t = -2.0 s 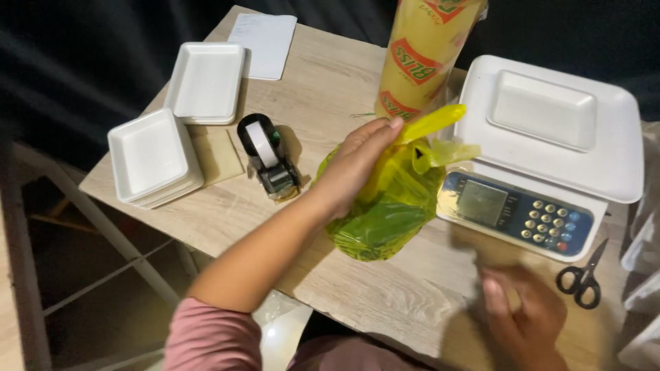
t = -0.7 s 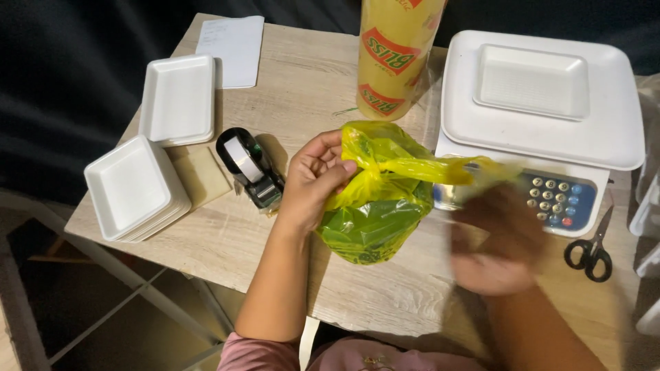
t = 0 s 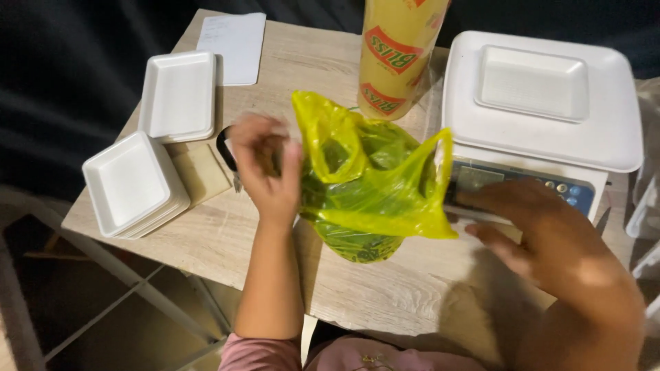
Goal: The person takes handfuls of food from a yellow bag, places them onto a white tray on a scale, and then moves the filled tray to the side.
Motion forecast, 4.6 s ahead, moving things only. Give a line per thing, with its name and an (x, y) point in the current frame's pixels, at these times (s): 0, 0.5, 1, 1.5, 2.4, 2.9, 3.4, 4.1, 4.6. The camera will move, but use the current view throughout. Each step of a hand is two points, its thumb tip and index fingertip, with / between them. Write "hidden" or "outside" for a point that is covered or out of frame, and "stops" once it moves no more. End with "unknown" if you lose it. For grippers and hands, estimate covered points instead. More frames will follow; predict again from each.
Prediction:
yellow plastic bag: (369, 183) (366, 192) (360, 197) (382, 206) (370, 200) (371, 190) (356, 186) (364, 194) (358, 189)
clump of dark brown mushrooms: hidden hidden hidden hidden hidden hidden hidden (543, 90) (527, 81)
left hand: (291, 141)/(274, 128) (332, 265)/(321, 253) (316, 310)/(326, 285) (365, 184)/(360, 124) (327, 275)/(356, 191) (338, 123)/(341, 115) (305, 141)/(309, 141) (289, 144)/(290, 143) (309, 154)/(318, 147)
right hand: (471, 235)/(456, 202) (402, 227)/(400, 231) (413, 197)/(409, 144) (401, 265)/(390, 271) (425, 238)/(414, 187) (410, 164)/(402, 147) (379, 174)/(369, 173) (532, 80)/(535, 72) (526, 35)/(527, 35)

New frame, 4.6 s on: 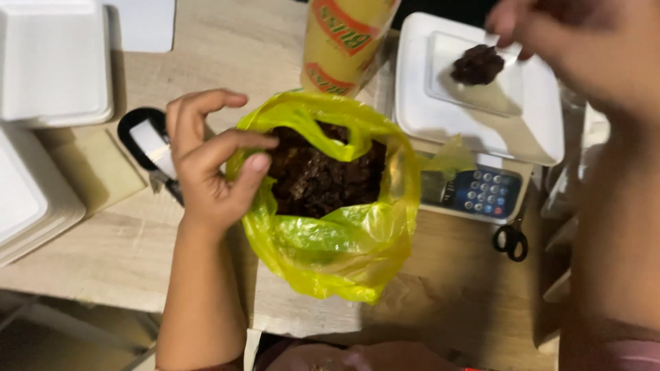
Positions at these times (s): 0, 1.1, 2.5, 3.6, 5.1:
clump of dark brown mushrooms: hidden hidden (490, 38) (442, 67) (450, 63)
left hand: (263, 155)/(271, 142) (276, 149)/(274, 123) (231, 128)/(232, 118) (233, 126)/(232, 116) (275, 153)/(283, 129)
right hand: (499, 23)/(502, 23) (347, 185)/(340, 192) (497, 40)/(486, 15) (447, 51)/(450, 50) (349, 199)/(331, 179)

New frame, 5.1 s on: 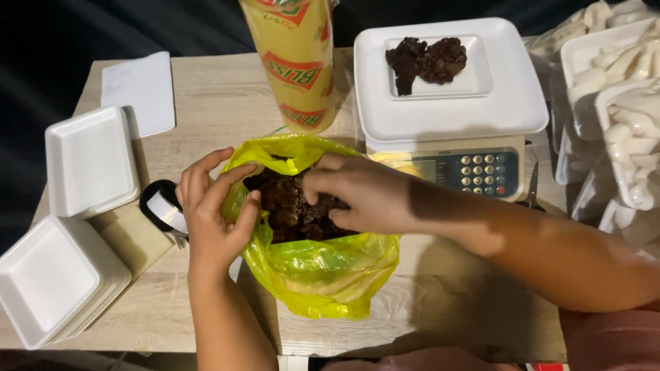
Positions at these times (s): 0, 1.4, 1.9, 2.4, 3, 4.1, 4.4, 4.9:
yellow plastic bag: (309, 227) (314, 219) (297, 214) (297, 218) (303, 218) (310, 226) stops
clump of dark brown mushrooms: hidden hidden hidden hidden (415, 45) (410, 78) (410, 78) (402, 80)
left hand: (253, 191)/(253, 170) (247, 198)/(239, 153) (223, 200)/(217, 158) (216, 199)/(207, 157) (220, 188)/(212, 154) (221, 191)/(215, 163) (218, 191)/(212, 164) (222, 190)/(218, 164)
right hand: (330, 214)/(308, 201) (315, 204)/(298, 214) (252, 229)/(244, 211) (270, 211)/(259, 196) (439, 39)/(428, 23) (474, 41)/(458, 25) (498, 23)/(476, 19) (394, 91)/(401, 66)

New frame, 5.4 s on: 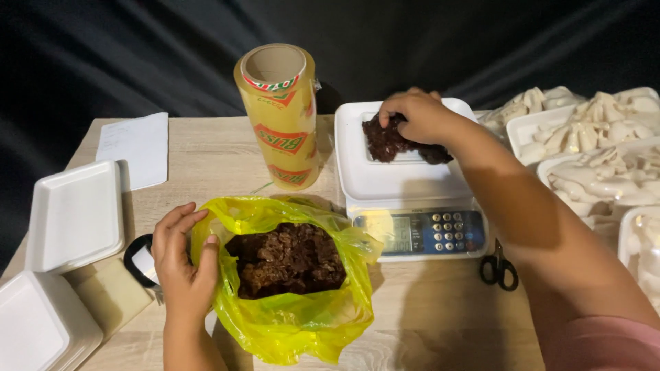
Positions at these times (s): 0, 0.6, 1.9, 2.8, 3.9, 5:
left hand: (208, 238)/(204, 215) (202, 238)/(198, 217) (201, 242)/(199, 225) (201, 240)/(198, 222) (206, 248)/(197, 228) (196, 248)/(193, 228)
right hand: (407, 123)/(384, 128) (397, 105)/(376, 96) (433, 109)/(439, 111) (460, 93)/(458, 88) (294, 265)/(278, 268) (439, 109)/(456, 115)

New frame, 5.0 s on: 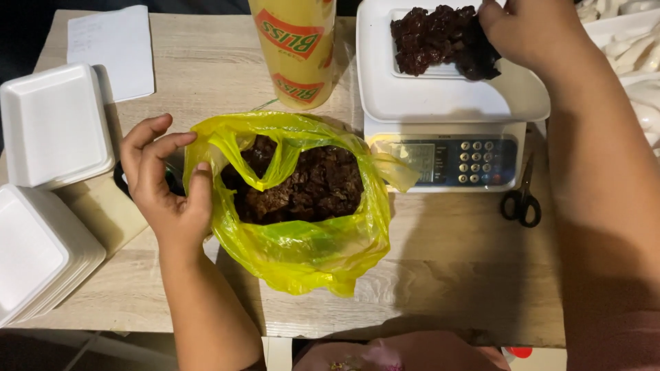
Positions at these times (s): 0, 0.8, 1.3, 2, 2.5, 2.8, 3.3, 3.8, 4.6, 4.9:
small dark mushroom piece: hidden hidden hidden hidden hidden hidden (462, 4) (497, 12) hidden hidden
left hand: (196, 166)/(191, 142) (208, 164)/(201, 147) (203, 165)/(196, 149) (206, 166)/(198, 151) (225, 169)/(235, 146) (224, 170)/(232, 141) (172, 166)/(178, 153) (174, 162)/(180, 153) (229, 164)/(232, 152) (232, 163)/(232, 154)
right hand: (492, 8)/(513, 16) (288, 215)/(261, 199) (296, 209)/(263, 199) (273, 177)/(261, 176) (282, 168)/(275, 159) (231, 167)/(239, 175) (459, 6)/(462, 1) (497, 14)/(497, 11) (317, 228)/(300, 211) (297, 219)/(296, 216)

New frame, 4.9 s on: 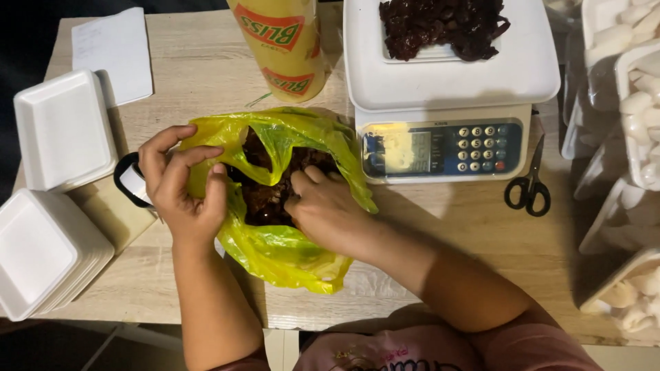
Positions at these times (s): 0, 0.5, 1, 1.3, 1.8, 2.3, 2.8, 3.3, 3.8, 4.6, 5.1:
yellow plastic bag: (284, 198) (284, 197) (280, 201) (274, 200) (273, 199) (275, 198) (282, 191) (278, 186) (280, 193) stops
small dark mushroom piece: hidden hidden (357, 143) (449, 45) (471, 32) hidden hidden hidden hidden hidden hidden
clump of dark brown mushrooms: hidden hidden hidden hidden hidden hidden hidden hidden outside (478, 7) (478, 7)
left hand: (217, 161)/(217, 152) (211, 161)/(216, 155) (193, 165)/(202, 156) (190, 166)/(201, 158) (182, 162)/(192, 152) (189, 163)/(200, 156) (216, 166)/(223, 149) (209, 165)/(213, 141) (199, 167)/(200, 144) (198, 160)/(198, 144) (197, 161)/(198, 144)
right hand: (294, 213)/(294, 210) (320, 224)/(302, 210) (366, 136)/(364, 129) (448, 43)/(441, 37) (471, 33)/(468, 4) (555, 18)/outside (312, 168)/(322, 186) (314, 145)/(333, 141) outside outside outside

